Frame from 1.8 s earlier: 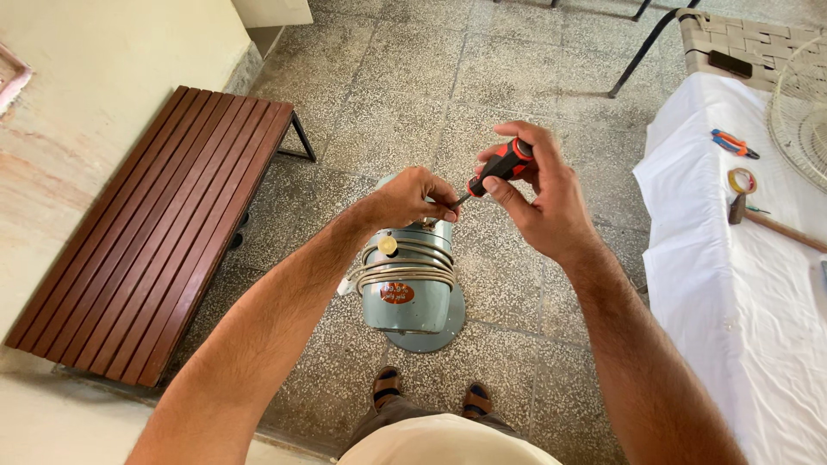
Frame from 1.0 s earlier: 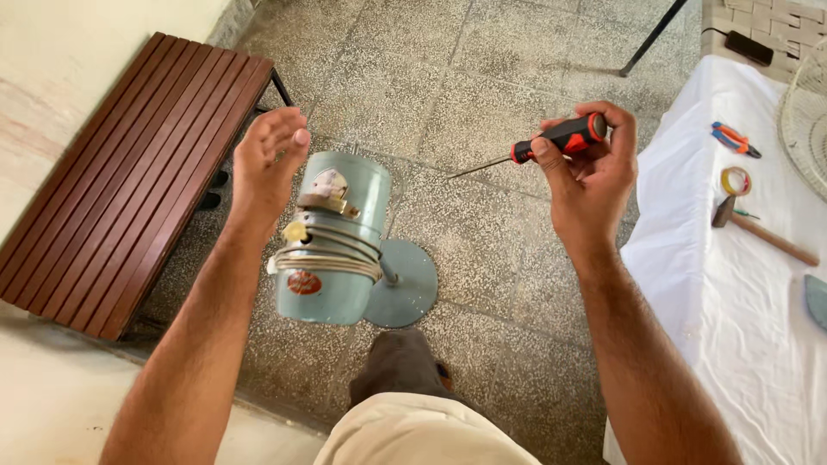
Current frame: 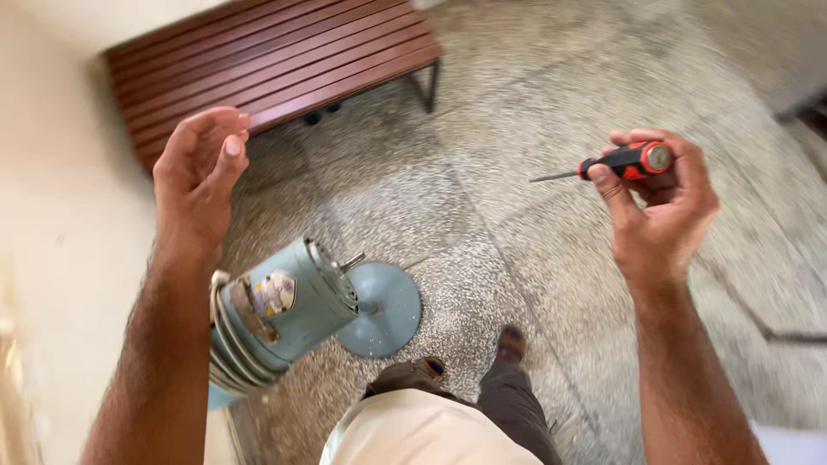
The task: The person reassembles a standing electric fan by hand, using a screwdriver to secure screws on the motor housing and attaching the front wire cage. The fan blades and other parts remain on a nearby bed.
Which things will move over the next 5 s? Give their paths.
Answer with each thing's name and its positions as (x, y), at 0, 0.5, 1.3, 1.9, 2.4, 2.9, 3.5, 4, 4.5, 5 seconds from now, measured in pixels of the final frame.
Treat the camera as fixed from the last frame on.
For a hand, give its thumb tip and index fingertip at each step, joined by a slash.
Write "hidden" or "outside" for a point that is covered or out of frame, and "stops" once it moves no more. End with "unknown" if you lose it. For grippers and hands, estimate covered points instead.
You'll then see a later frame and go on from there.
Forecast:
red and black screwdriver: (610, 165) (467, 57) (199, 102) (144, 156) (145, 176) (147, 181) (148, 188) (150, 190) stops
blue-grey pedestal fan body: (282, 316) (282, 316) (283, 299) (271, 304) (278, 309) (282, 302) stops
left hand: (239, 140)/(231, 116) (189, 264)/(156, 259) (251, 295)/(223, 315) (251, 311)/(238, 322) (253, 311)/(238, 329) (255, 296)/(244, 309) stops
right hand: (595, 163)/(631, 142) (466, 65)/(474, 28) (204, 107)/(165, 71) (147, 153)/(104, 141) (144, 171)/(96, 164) (142, 176)/(92, 165) (131, 180)/(91, 162) stops

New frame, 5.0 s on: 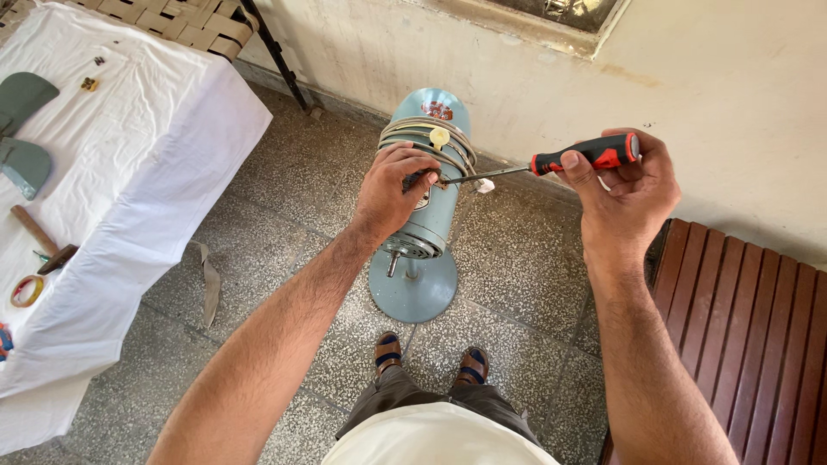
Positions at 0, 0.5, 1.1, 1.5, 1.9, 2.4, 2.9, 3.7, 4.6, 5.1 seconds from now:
red and black screwdriver: (548, 163) (541, 147) (529, 145) (531, 157) (533, 156) (533, 157) (528, 167) (522, 163) (521, 162) (527, 157)
right hand: (574, 152)/(606, 138) (566, 151)/(587, 114) (559, 130)/(597, 134) (559, 161)/(580, 147) (573, 162)/(582, 137) (579, 161)/(583, 127) (570, 172)/(577, 139) (541, 162)/(565, 131) (532, 135)/(564, 117) (553, 129)/(586, 88)

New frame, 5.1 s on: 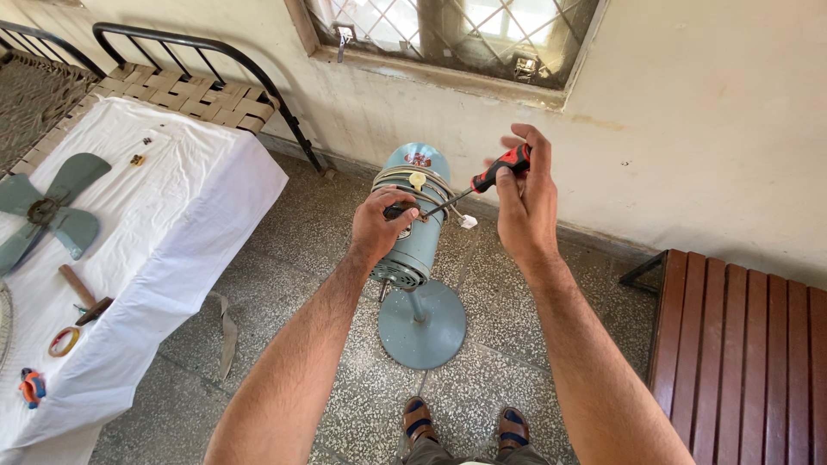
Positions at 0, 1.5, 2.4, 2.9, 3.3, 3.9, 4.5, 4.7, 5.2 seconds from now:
red and black screwdriver: (483, 182) (481, 184) (484, 193) (439, 211) (437, 213) (471, 221) (475, 269) (455, 285) (465, 322)
blue-grey pedestal fan body: (412, 232) (414, 236) (411, 237) (403, 236) (405, 237) (404, 239) (407, 247) (398, 246) (408, 244)
left hand: (416, 213)/(411, 202) (414, 211)/(405, 201) (415, 215)/(404, 206) (392, 216)/(391, 205) (394, 217)/(392, 203) (393, 220)/(392, 205) (374, 255)/(363, 244) (347, 291)/(354, 284) (292, 324)/(312, 312)
right hand: (501, 158)/(523, 126) (485, 156)/(507, 137) (496, 177)/(521, 161) (417, 222)/(426, 207) (414, 222)/(426, 212) (436, 190)/(445, 187) (430, 252)/(451, 221) (424, 299)/(437, 257) (424, 271)/(448, 253)

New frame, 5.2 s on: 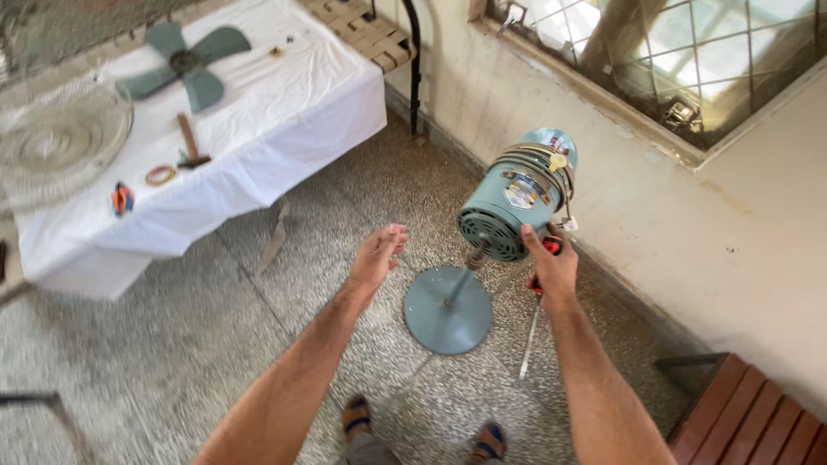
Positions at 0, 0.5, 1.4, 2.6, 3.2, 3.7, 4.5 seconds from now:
red and black screwdriver: (540, 291) (523, 266) (478, 267) (162, 84) (67, 84) (49, 95) (14, 122)
blue-grey pedestal fan body: (514, 201) (520, 186) (537, 196) hidden hidden hidden hidden
left hand: (394, 228)/(405, 229) (485, 177)/(479, 171) (462, 163)/(477, 171) outside outside outside outside
right hand: (524, 230)/(544, 225) (521, 200)/(525, 225) (516, 217)/(513, 239) (127, 73)/(140, 70) (24, 80)/(37, 77) (15, 97)/(26, 94) (0, 132)/(23, 131)

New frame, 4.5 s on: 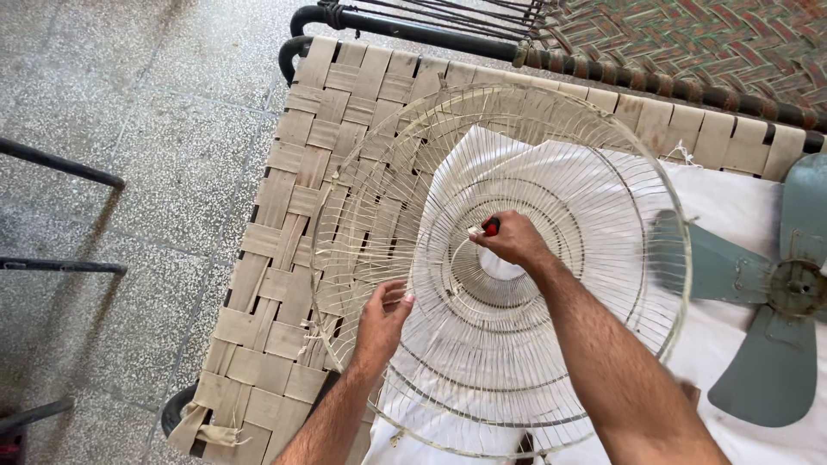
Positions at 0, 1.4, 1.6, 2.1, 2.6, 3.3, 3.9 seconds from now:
red and black screwdriver: (492, 227) outside outside hidden hidden hidden hidden
round wire fan cage with mounting clips: (499, 265) outside outside hidden hidden hidden hidden
left hand: (410, 299)/(401, 287) outside outside unknown
right hand: (469, 239)/(488, 239) outside outside unknown

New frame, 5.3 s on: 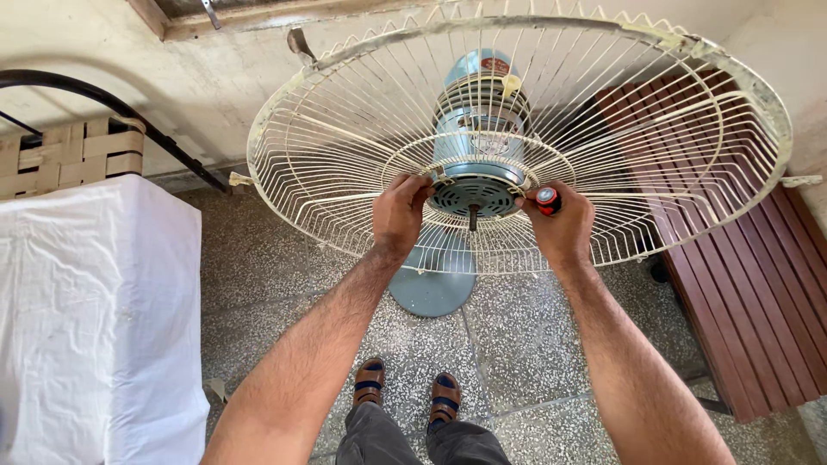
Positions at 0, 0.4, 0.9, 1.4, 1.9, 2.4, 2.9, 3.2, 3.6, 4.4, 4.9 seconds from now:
red and black screwdriver: (547, 201) (546, 200) (546, 200) (545, 199) (549, 201) (552, 206) (575, 220) (572, 230) (319, 267) outside outside
left hand: (431, 186)/(430, 179) (431, 187)/(430, 183) (429, 187)/(429, 181) (429, 187)/(429, 182) (432, 187)/(430, 182) (433, 187)/(427, 178) (417, 215)/(400, 193) (307, 252)/(279, 230) (43, 371)/(3, 364) outside outside
right hand: (519, 200)/(532, 194) (520, 200)/(531, 193) (518, 201)/(527, 193) (518, 199)/(529, 193) (521, 199)/(531, 193) (524, 201)/(534, 195) (544, 205)/(555, 193) (537, 208)/(557, 185) (279, 251)/(286, 238) outside outside

